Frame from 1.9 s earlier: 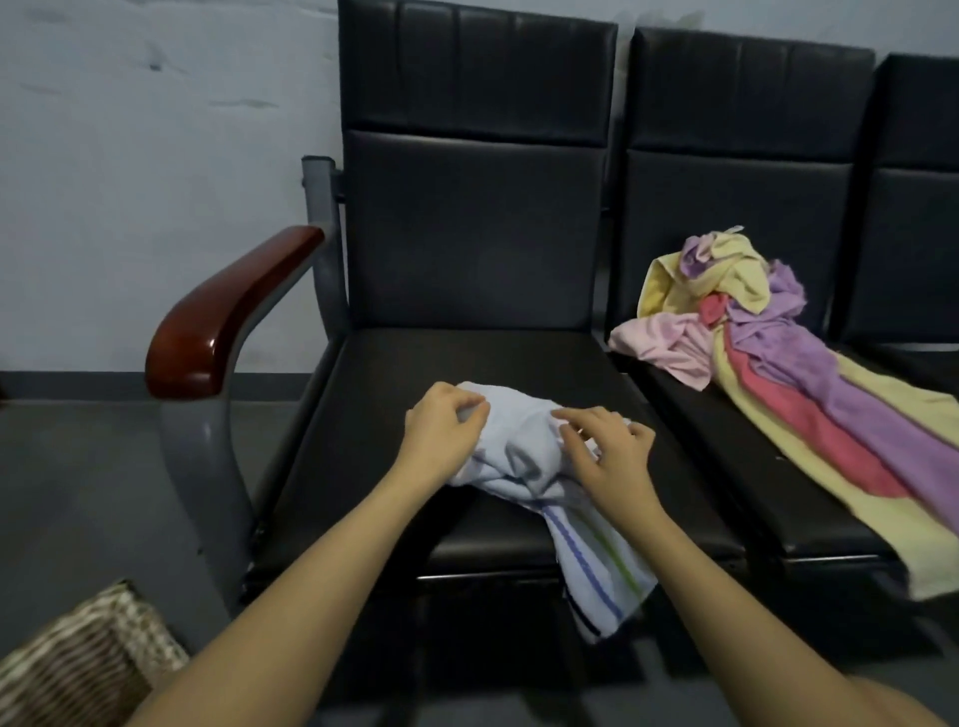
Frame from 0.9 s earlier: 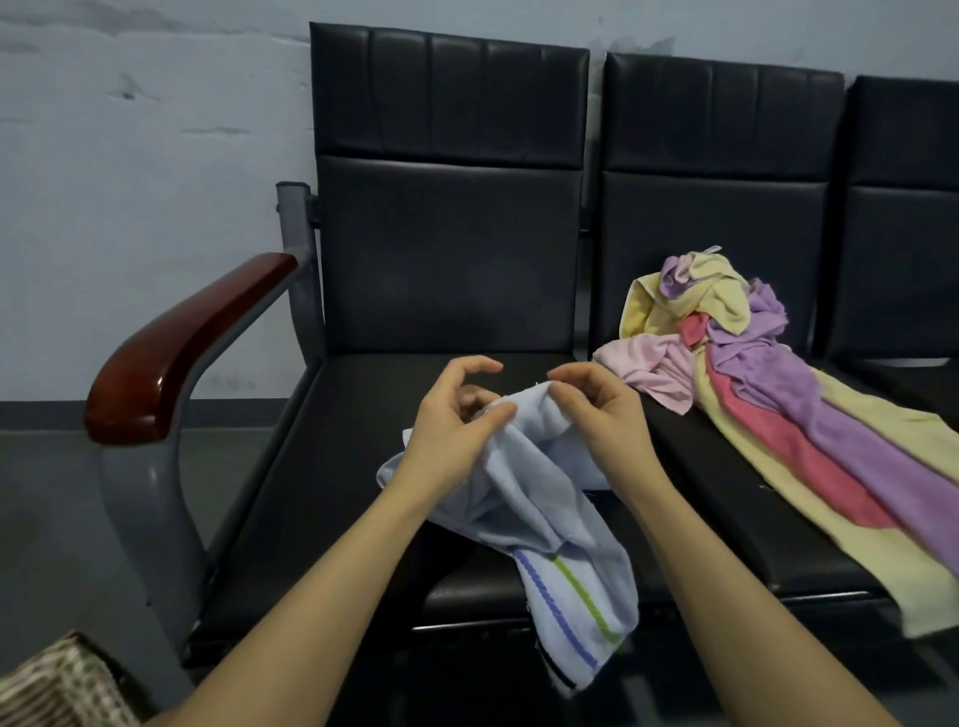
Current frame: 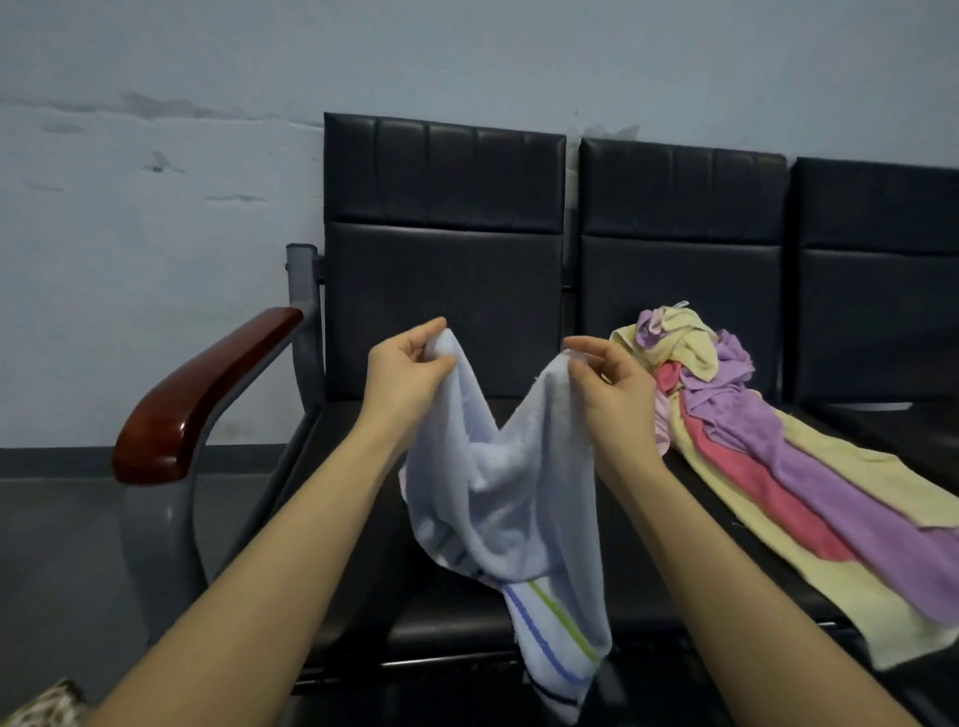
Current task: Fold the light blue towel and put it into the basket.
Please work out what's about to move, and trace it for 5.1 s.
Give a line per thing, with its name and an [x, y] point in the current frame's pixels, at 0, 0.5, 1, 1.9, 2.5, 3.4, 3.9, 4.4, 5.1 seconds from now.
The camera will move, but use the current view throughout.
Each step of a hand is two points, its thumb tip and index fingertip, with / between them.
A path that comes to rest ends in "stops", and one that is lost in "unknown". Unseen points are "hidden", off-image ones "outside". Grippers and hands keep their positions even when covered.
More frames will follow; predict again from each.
light blue striped towel: [509, 502] [514, 479] [515, 476] [510, 437] [493, 389] [471, 496] [464, 547] [467, 555] [466, 545]
left hand: [448, 351]/[441, 313] [405, 273]/[404, 243] [366, 263]/[356, 267] [376, 300]/[384, 307] [369, 306]/[373, 304] [430, 473]/[423, 453] [418, 471]/[415, 486] [401, 474]/[401, 475] [374, 458]/[383, 449]
right hand: [578, 361]/[565, 342] [636, 300]/[628, 292] [700, 293]/[686, 299] [618, 301]/[611, 303] [610, 307]/[605, 307] [501, 475]/[498, 457] [501, 488]/[497, 494] [538, 473]/[531, 474] [557, 466]/[562, 469]

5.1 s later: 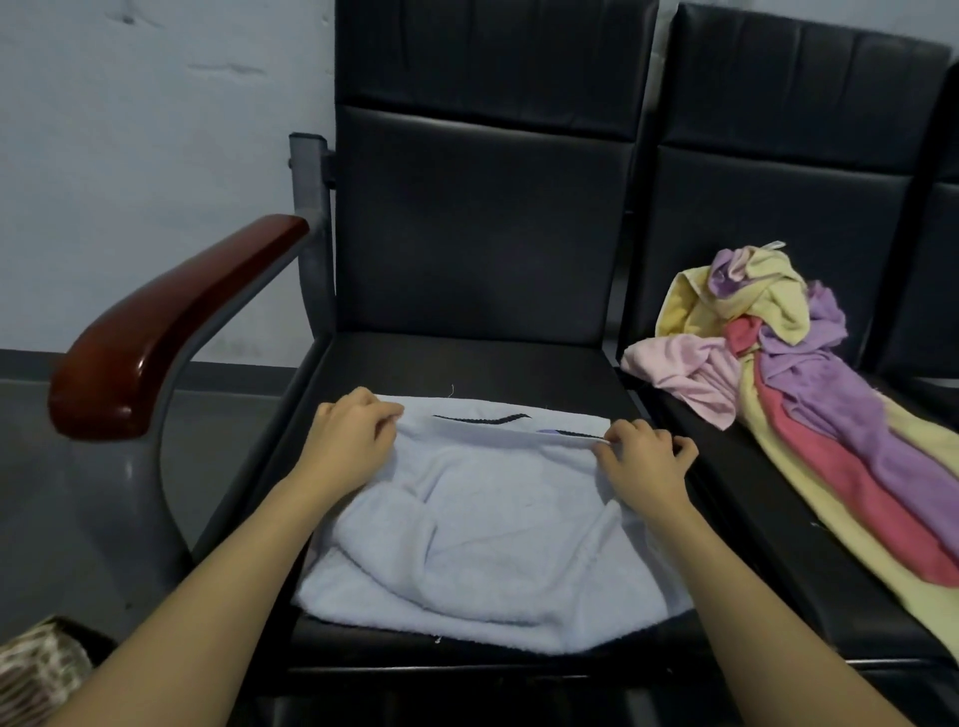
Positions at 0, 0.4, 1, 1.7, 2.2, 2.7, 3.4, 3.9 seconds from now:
light blue striped towel: [491, 522] [493, 509] [483, 508] [482, 507] [501, 413] [531, 327] [534, 423] [552, 288]
left hand: [388, 414]/[399, 402] [363, 360]/[368, 356] [372, 384]/[373, 387] [370, 365]/[367, 369] [345, 235]/[351, 247] [289, 90]/[308, 84] [345, 230]/[347, 211] [370, 100]/[374, 97]
right hand: [605, 438]/[609, 440] [633, 392]/[630, 393] [581, 405]/[585, 401] [605, 401]/[598, 400] [706, 295]/[698, 288] [847, 153]/[839, 139] [808, 276]/[793, 272] [786, 167]/[783, 161]

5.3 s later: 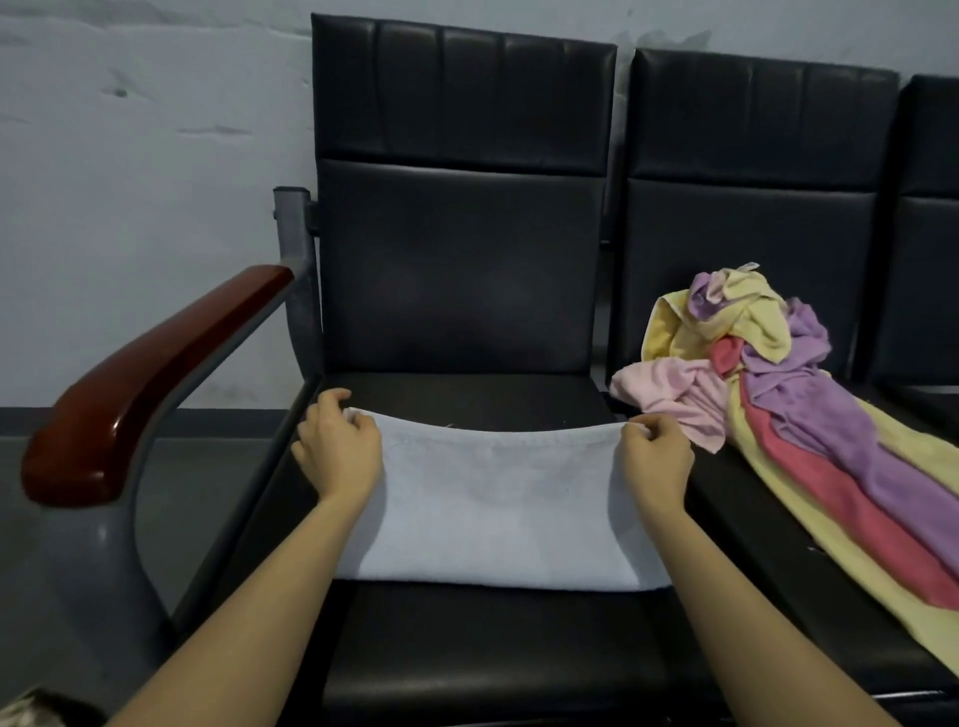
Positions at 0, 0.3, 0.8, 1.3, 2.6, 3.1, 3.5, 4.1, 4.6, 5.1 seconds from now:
light blue striped towel: [499, 507] [489, 514] [484, 512] [468, 564] [531, 568] [567, 572] [546, 561] [516, 537] stops
left hand: [349, 415]/[342, 394] [361, 430]/[361, 423] [453, 478]/[442, 450] [416, 519]/[404, 478] [531, 478]/[537, 454] [581, 487]/[573, 464] [499, 524]/[498, 494] [502, 548]/[488, 517] [458, 591]/[463, 581] [475, 602]/[459, 565]
right hand: [643, 432]/[629, 427] [613, 448]/[603, 449] [512, 484]/[511, 447] [500, 538]/[498, 507] [590, 539]/[582, 520] [613, 506]/[621, 502] [608, 510]/[602, 483] [527, 519]/[517, 487] [560, 606]/[576, 596] [591, 592]/[586, 578]

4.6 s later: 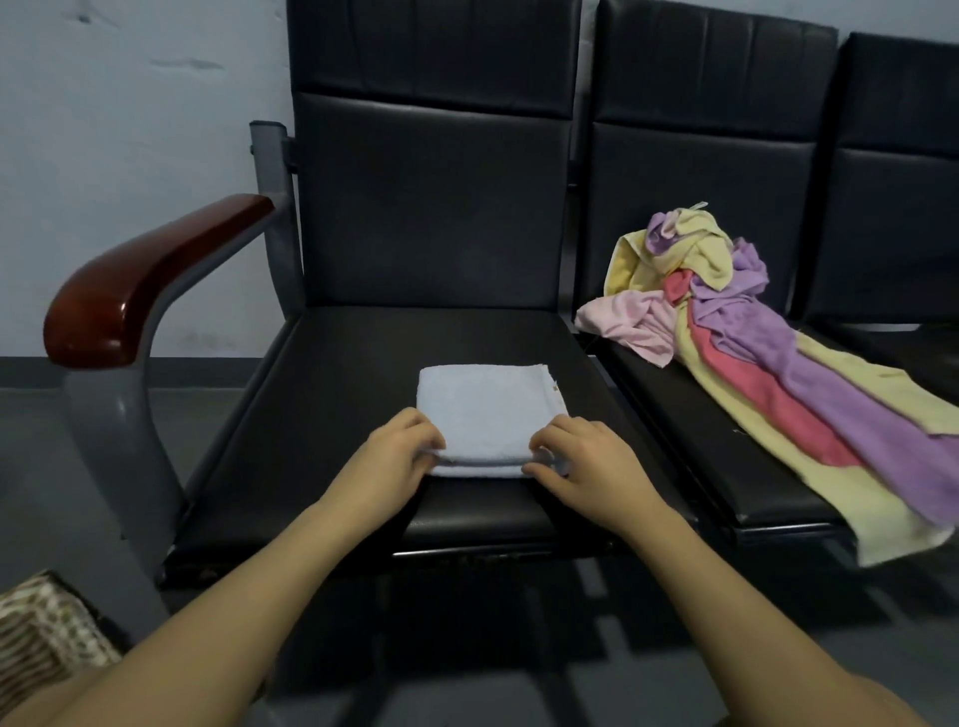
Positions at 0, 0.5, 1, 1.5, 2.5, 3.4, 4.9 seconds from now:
light blue striped towel: [490, 417] [491, 420] [491, 417] [495, 408] [500, 406] [481, 434] [174, 410]
left hand: [437, 455]/[441, 448] [451, 464]/[438, 440] [423, 449]/[433, 436] [431, 374]/[429, 344] [484, 393]/[485, 377] [435, 399]/[432, 392] [103, 364]/[128, 320]
right hand: [524, 463]/[538, 459] [550, 459]/[547, 451] [553, 462]/[553, 452] [557, 400]/[560, 393] [521, 394]/[514, 372] [529, 425]/[525, 397] [291, 382]/[256, 365]

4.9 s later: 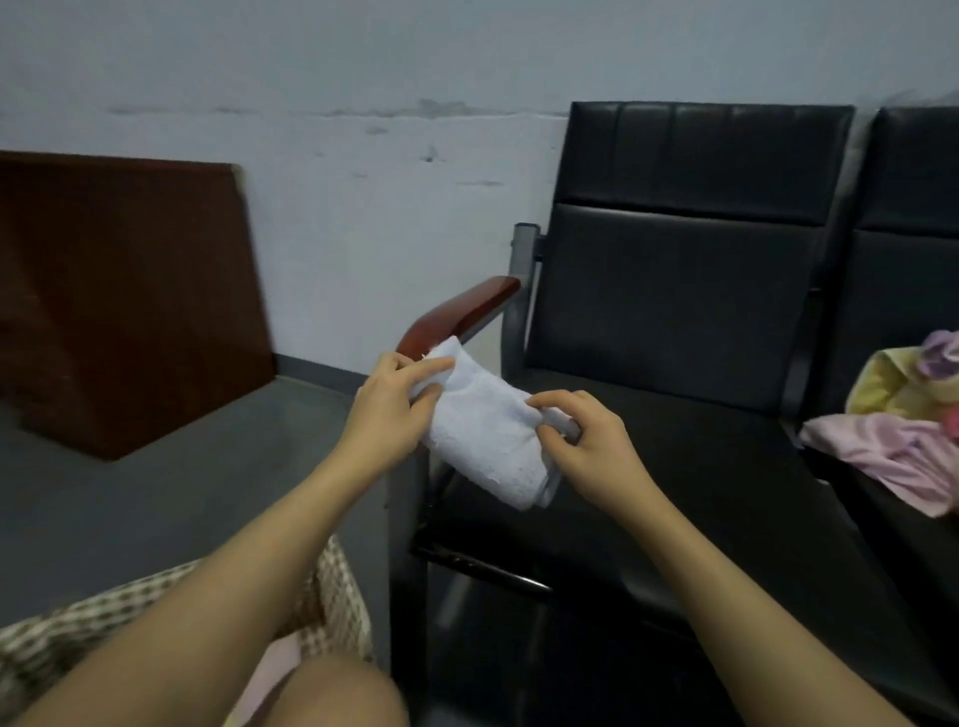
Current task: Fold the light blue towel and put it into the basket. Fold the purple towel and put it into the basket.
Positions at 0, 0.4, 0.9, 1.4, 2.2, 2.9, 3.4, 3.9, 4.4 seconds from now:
light blue striped towel: [487, 424] [273, 509] [249, 676] [270, 710] [215, 680] hidden hidden hidden hidden
left hand: [432, 385]/[449, 360] [248, 489]/[265, 465] [241, 638]/[264, 623] [260, 708]/[248, 664] [211, 556]/[216, 539] [624, 400]/[629, 379] outside outside outside
right hand: [539, 424]/[520, 406] [320, 487]/[306, 469] [268, 657]/[273, 627] [264, 676]/[256, 645] [260, 548]/[258, 531] [694, 420]/[688, 408] outside outside outside

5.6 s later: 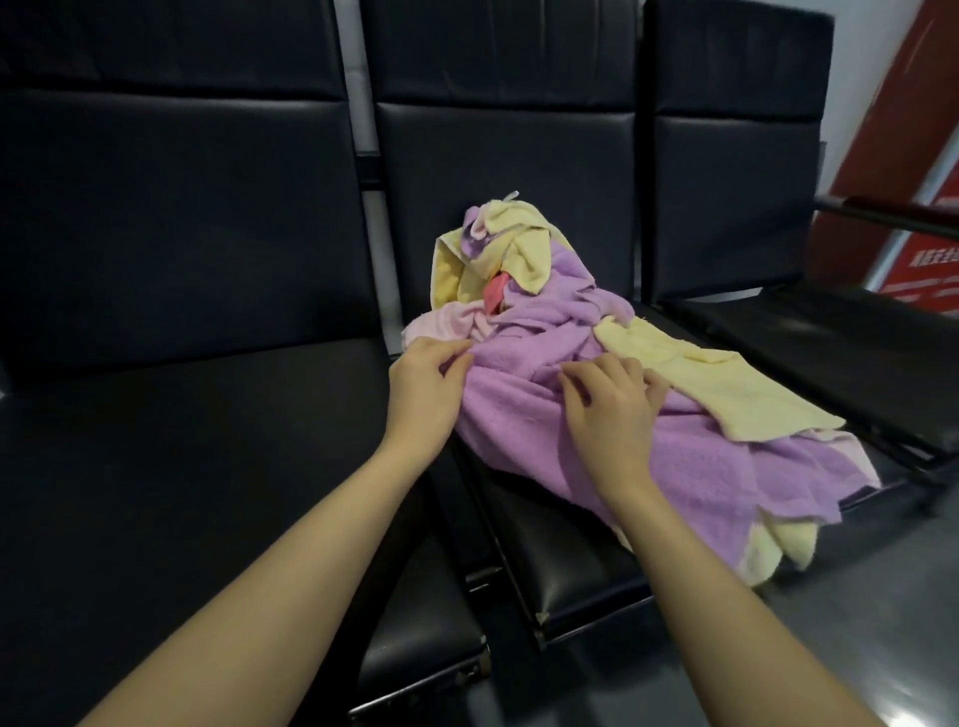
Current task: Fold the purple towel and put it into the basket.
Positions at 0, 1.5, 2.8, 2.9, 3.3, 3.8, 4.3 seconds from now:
purple towel: [557, 420] outside outside outside outside outside outside
left hand: [468, 350]/[467, 334] [186, 502]/[195, 504] [169, 449]/[166, 453] [170, 447]/[159, 449] [98, 452]/[112, 435] [42, 533]/[40, 500] outside
right hand: [571, 373]/[566, 378] [282, 505]/[279, 510] [235, 421]/[223, 417] [222, 421]/[192, 414] [237, 453]/[206, 440] [183, 502]/[152, 492] [151, 498]/[114, 495]

